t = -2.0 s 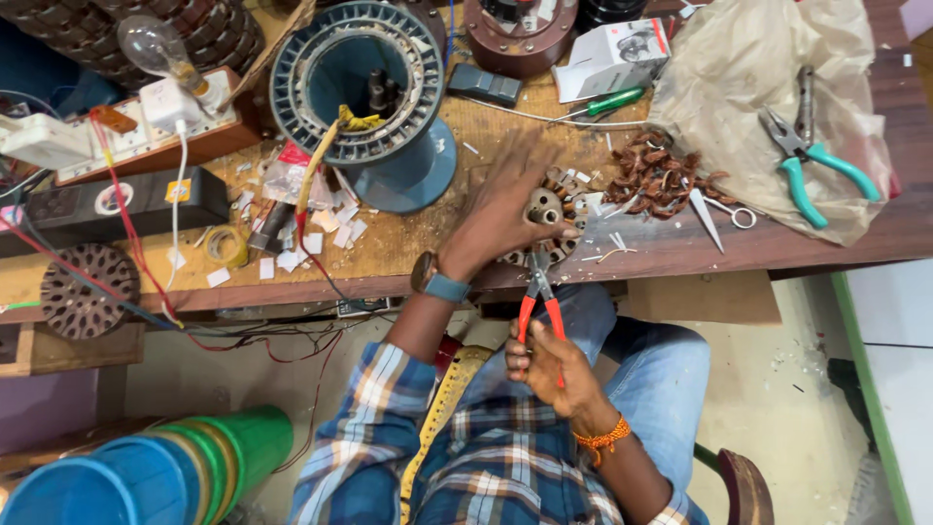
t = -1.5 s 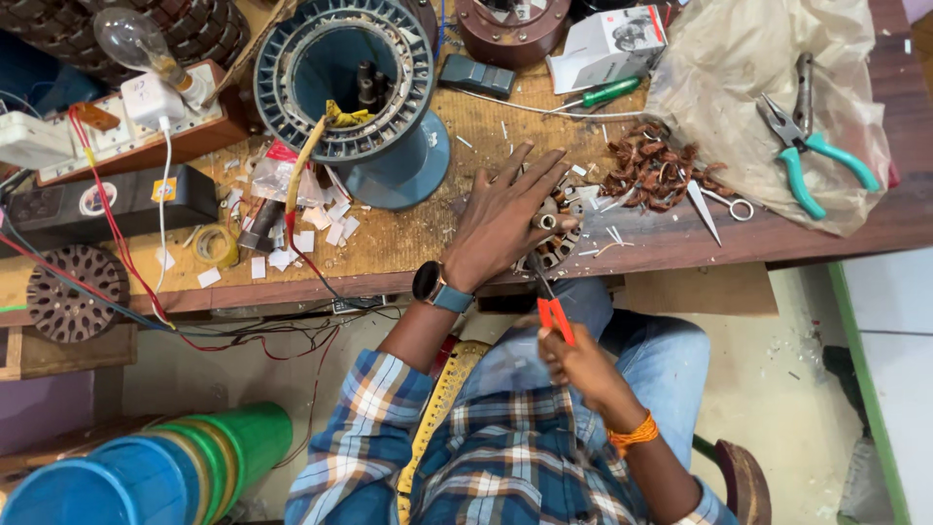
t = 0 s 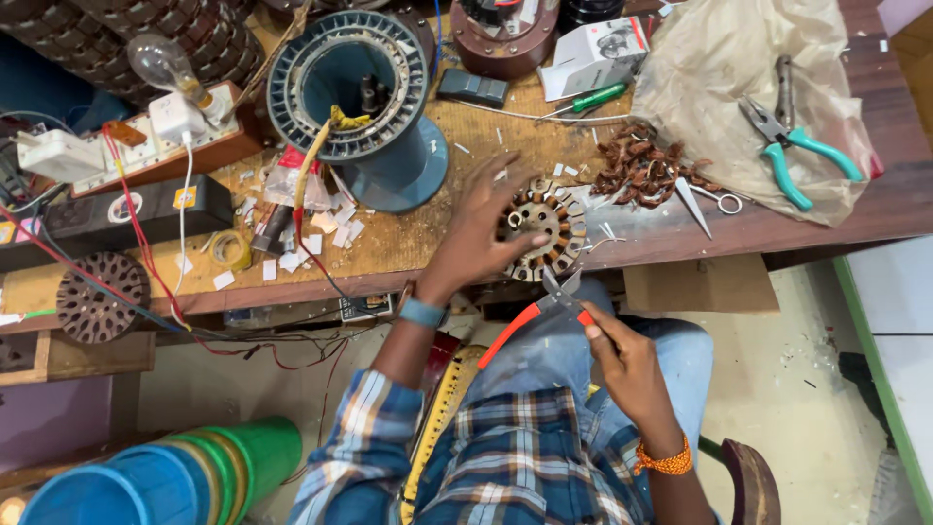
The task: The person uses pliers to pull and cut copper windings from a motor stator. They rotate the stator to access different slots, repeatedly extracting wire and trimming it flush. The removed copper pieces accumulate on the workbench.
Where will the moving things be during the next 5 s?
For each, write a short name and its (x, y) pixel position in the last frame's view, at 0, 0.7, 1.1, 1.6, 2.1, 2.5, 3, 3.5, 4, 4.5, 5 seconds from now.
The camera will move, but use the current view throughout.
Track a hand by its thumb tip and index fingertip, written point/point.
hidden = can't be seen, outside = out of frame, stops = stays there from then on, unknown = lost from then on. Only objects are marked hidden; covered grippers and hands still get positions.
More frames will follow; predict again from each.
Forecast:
red-handled cutting pliers: (557, 305) (549, 307) (540, 305) (541, 298) (533, 292) (535, 291) (538, 291) (576, 307) (579, 287) (527, 284) (526, 285)
round motor stator with copper windings: (535, 229) (545, 245) (544, 244) (538, 226) (538, 226) (525, 217) (501, 208) (512, 214) (511, 214) (508, 216) (516, 224)
left hand: (545, 238)/(533, 167) (568, 226)/(574, 198) (569, 235)/(577, 196) (488, 336)/(477, 309) (536, 384)/(519, 390) (527, 341)/(533, 325) (503, 216)/(511, 187) (506, 245)/(509, 227) (549, 307)/(547, 335) (533, 217)/(524, 170) (541, 233)/(542, 189)
right hand: (590, 329)/(587, 305) (574, 332)/(581, 304) (560, 339)/(561, 312) (571, 349)/(574, 307) (541, 317)/(506, 322) (533, 321)/(526, 331) (538, 308)/(542, 291) (587, 329)/(594, 296) (597, 310)/(598, 278) (559, 305)/(552, 280) (552, 302)/(555, 283)

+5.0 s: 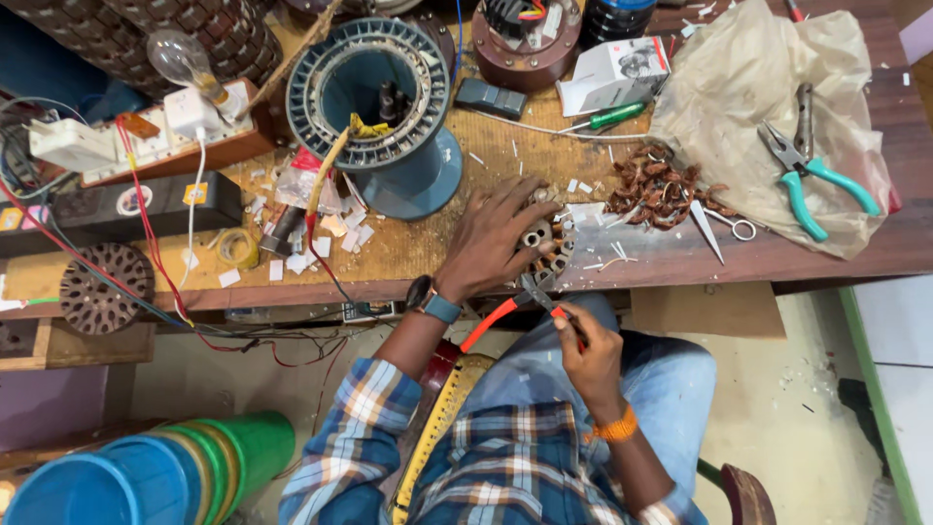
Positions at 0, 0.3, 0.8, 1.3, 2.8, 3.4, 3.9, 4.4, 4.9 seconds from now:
red-handled cutting pliers: (532, 299) (534, 293) (529, 298) (531, 298) (575, 356) (543, 344) (521, 332) (533, 305) (541, 311)
left hand: (550, 248)/(554, 204) (548, 242)/(552, 178) (482, 332)/(468, 313) (534, 372)/(508, 381) (524, 237)/(524, 216) (536, 333)/(555, 364) (497, 321)/(518, 359) (522, 229)/(508, 169) (556, 230)/(562, 200)
right hand: (557, 317)/(561, 298) (562, 317)/(556, 306) (555, 350)/(558, 291) (541, 310)/(506, 317) (577, 376)/(583, 353) (569, 348)/(561, 319) (543, 354)/(541, 322) (565, 329)/(560, 304) (568, 333)/(560, 315)

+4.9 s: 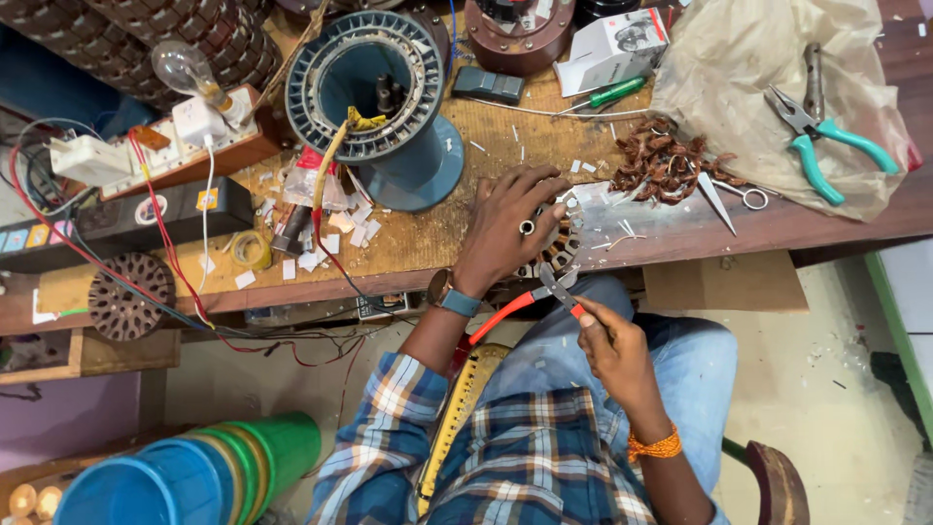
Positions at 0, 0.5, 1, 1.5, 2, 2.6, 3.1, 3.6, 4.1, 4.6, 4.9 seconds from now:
red-handled cutting pliers: (553, 296) (537, 280) (547, 291) (550, 290) (553, 284) (566, 299) (587, 319) (553, 281) stops
round motor stator with copper windings: (534, 233) (540, 226) (546, 225) (535, 209) (535, 209) (535, 209) (535, 209) (529, 206) (536, 218) (546, 231) (547, 223)
left hand: (561, 212)/(566, 181) (572, 208)/(578, 159) (579, 221)/(583, 178) (514, 333)/(508, 323) (546, 373)/(525, 377) (523, 303)/(522, 294) (575, 329)/(599, 352) (528, 237)/(504, 177) (558, 206)/(550, 168) (575, 227)/(571, 180) (567, 237)/(557, 176)
right hand: (580, 315)/(572, 299) (563, 304)/(572, 279) (568, 314)/(564, 283) (571, 336)/(575, 301) (564, 304)/(527, 317) (574, 317)/(580, 302) (615, 329)/(612, 298) (589, 303)/(582, 276) (584, 299)/(572, 279) (580, 312)/(573, 300) (597, 305)/(577, 288)

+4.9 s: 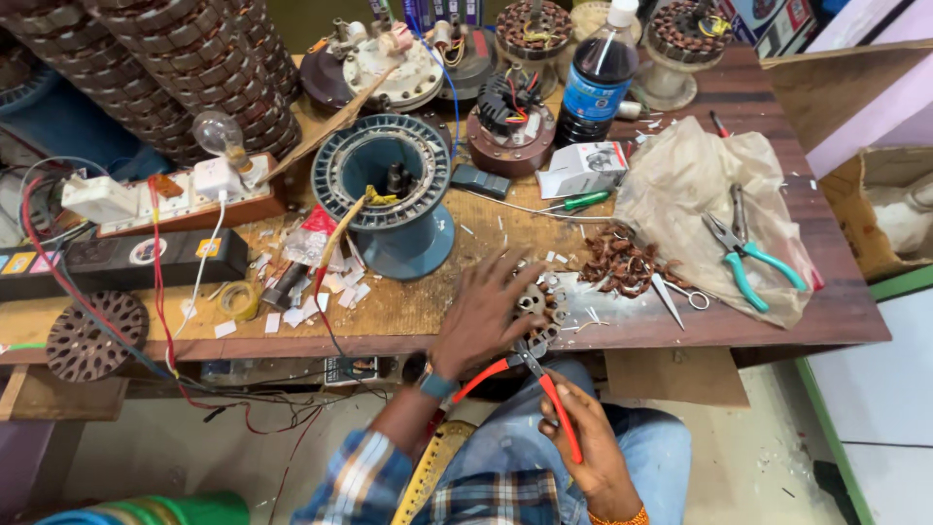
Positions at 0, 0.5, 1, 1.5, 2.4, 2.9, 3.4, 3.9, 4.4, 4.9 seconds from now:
red-handled cutting pliers: (523, 366) (522, 374) (528, 378) (524, 369) (606, 404) (576, 390) (518, 376) (519, 357) stops
round motor stator with copper windings: (525, 306) (517, 292) (517, 292) (517, 292) (517, 292) (517, 292) (517, 296) (514, 294) stops
left hand: (539, 322)/(533, 267) (507, 461)/(513, 453) (506, 465)/(508, 432) (512, 458)/(520, 440) (565, 434)/(581, 463) (491, 316)/(466, 256) (511, 299)/(517, 273) (513, 304)/(522, 278) (466, 369)/(460, 359) (509, 454)/(493, 456)
right hand: (562, 389)/(544, 372) (542, 410)/(539, 378) (543, 401)/(548, 378) (523, 393)/(502, 401) (608, 421)/(608, 395) (594, 436)/(593, 414) (547, 407)/(536, 384) (541, 375)/(534, 361) (548, 405)/(553, 347) (528, 376)/(495, 387)

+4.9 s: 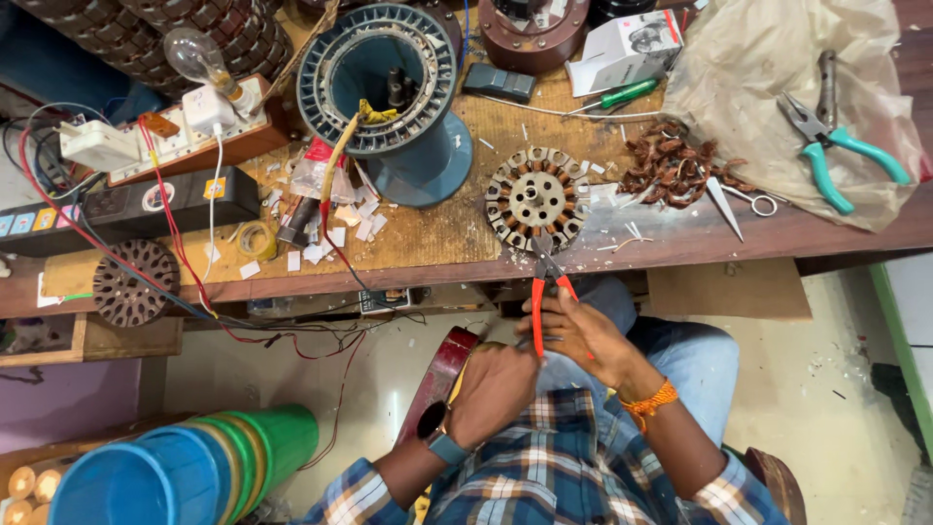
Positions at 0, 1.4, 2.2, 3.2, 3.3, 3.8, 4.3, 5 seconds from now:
red-handled cutting pliers: (548, 279) (577, 298) (549, 270) (548, 290) (550, 290) (544, 290) (553, 289) (575, 289)
left hand: (544, 373)/(527, 375) (562, 322)/(578, 342) (564, 198)/(556, 171) (499, 296)/(485, 279) (495, 333)/(488, 311) (542, 371)/(524, 377) (513, 313)/(515, 294) (558, 326)/(579, 340)
right hand: (562, 296)/(528, 308) (601, 319)/(595, 284) (578, 296)/(569, 269) (580, 342)/(579, 300) (577, 336)/(578, 302) (551, 314)/(520, 322) (546, 310)/(539, 332) (584, 311)/(591, 279)

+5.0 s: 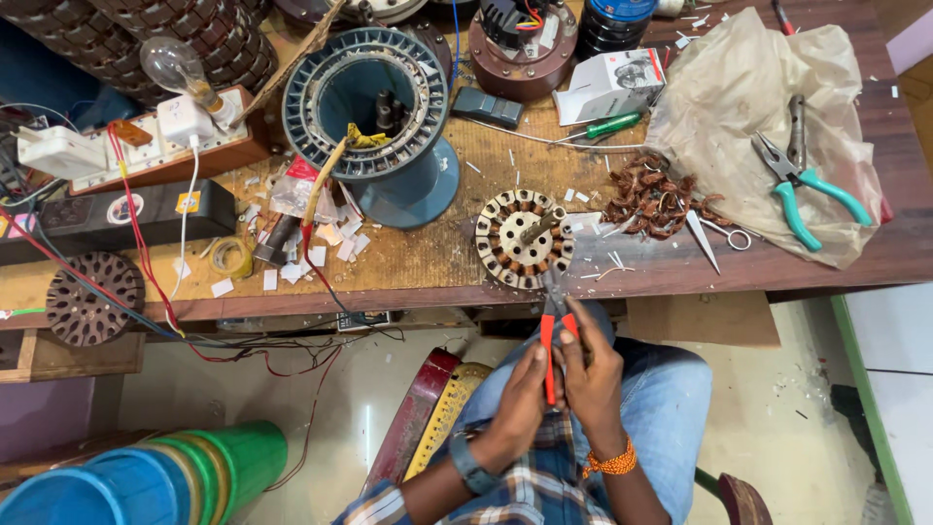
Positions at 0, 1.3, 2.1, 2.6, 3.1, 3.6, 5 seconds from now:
red-handled cutting pliers: (555, 314) (554, 325) (540, 316) (533, 316) (534, 321) (537, 314) (585, 342)
round motor stator with copper windings: (525, 239) (527, 253) stops
left hand: (538, 349)/(558, 364) (531, 254)/(528, 222) (530, 267)/(530, 242) (546, 267)/(539, 235) (484, 381)/(475, 369) (541, 403)/(522, 407) (530, 342)/(557, 346)
right hand: (564, 336)/(572, 303) (578, 359)/(576, 326) (562, 347)/(559, 313) (562, 341)/(554, 319) (564, 362)/(571, 314) (555, 334)/(518, 348) (603, 369)/(606, 340)

